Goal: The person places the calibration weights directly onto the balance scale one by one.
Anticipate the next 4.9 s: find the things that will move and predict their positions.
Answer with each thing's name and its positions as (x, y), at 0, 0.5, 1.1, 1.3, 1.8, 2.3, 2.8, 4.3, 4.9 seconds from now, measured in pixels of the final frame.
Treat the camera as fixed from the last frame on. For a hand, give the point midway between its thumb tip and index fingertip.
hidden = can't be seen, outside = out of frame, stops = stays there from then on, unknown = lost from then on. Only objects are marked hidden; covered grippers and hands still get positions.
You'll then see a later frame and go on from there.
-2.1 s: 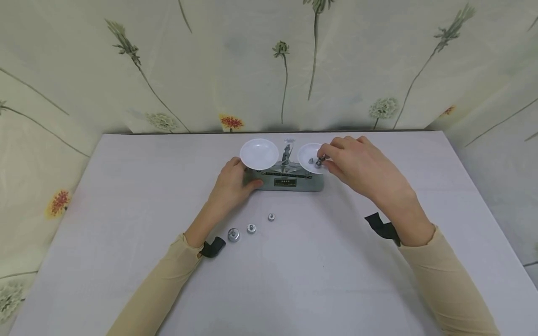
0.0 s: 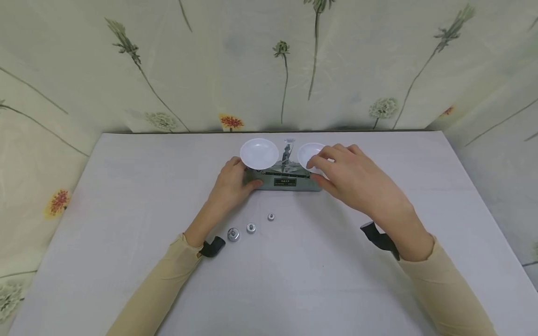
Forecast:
right hand: (323, 174) (320, 178) (313, 184) (313, 187) (307, 193) (302, 199) (295, 206) (284, 216) (283, 215)

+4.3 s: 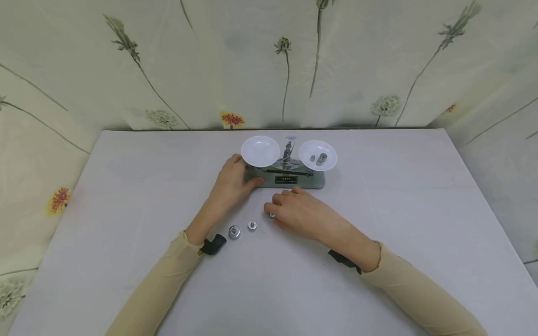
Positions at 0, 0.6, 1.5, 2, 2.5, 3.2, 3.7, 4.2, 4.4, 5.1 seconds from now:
small steel knob weight: (272, 215) (272, 217) hidden hidden (279, 211) (285, 206) (289, 201) (292, 196) (294, 193) (303, 186)
right hand: (285, 214) (284, 213) (288, 213) (291, 211) (294, 208) (298, 202) (301, 200) (304, 197) (306, 196) (314, 189)

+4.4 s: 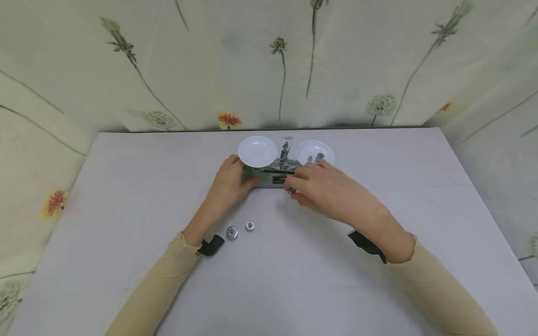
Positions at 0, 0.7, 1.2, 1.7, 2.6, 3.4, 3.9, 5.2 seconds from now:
small steel knob weight: (292, 191) (300, 184) (305, 178) (312, 170) (313, 165) stops
right hand: (303, 195) (312, 188) (315, 182) (322, 174) (322, 168) stops

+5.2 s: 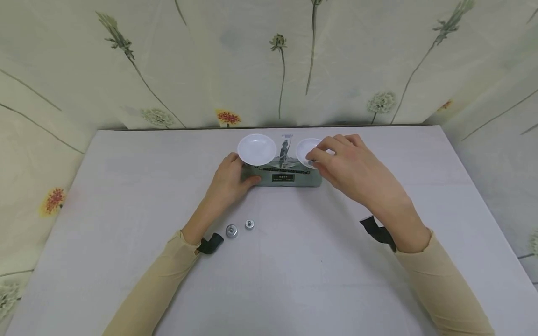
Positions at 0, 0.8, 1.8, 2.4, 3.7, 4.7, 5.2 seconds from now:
right hand: (324, 164) (316, 173) (305, 186) (298, 195) (283, 212) (271, 218) (266, 223)

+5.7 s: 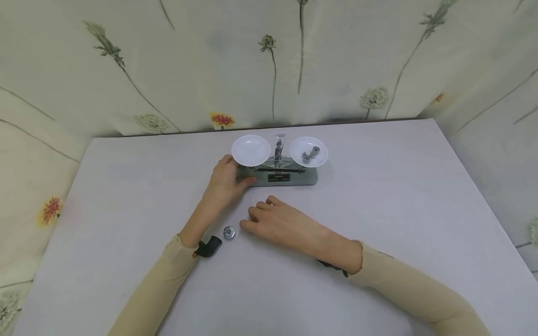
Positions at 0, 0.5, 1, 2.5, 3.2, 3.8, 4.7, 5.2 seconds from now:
medium steel calibration weight: (253, 224) (256, 224) (262, 211) (262, 174) (257, 166) (255, 160) (254, 156) (254, 155)
right hand: (268, 221) (272, 219) (277, 208) (280, 177) (273, 168) (270, 163) (268, 159) (267, 158)

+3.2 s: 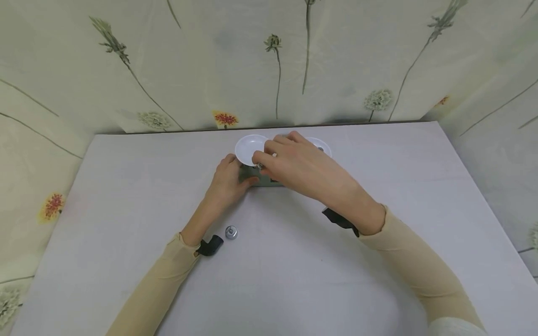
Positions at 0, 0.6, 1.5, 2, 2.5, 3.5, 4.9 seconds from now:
medium steel calibration weight: (260, 166) (258, 160) (258, 156) stops
right hand: (276, 169) (274, 163) (271, 159) (271, 158) (272, 159) (269, 173) (255, 216)

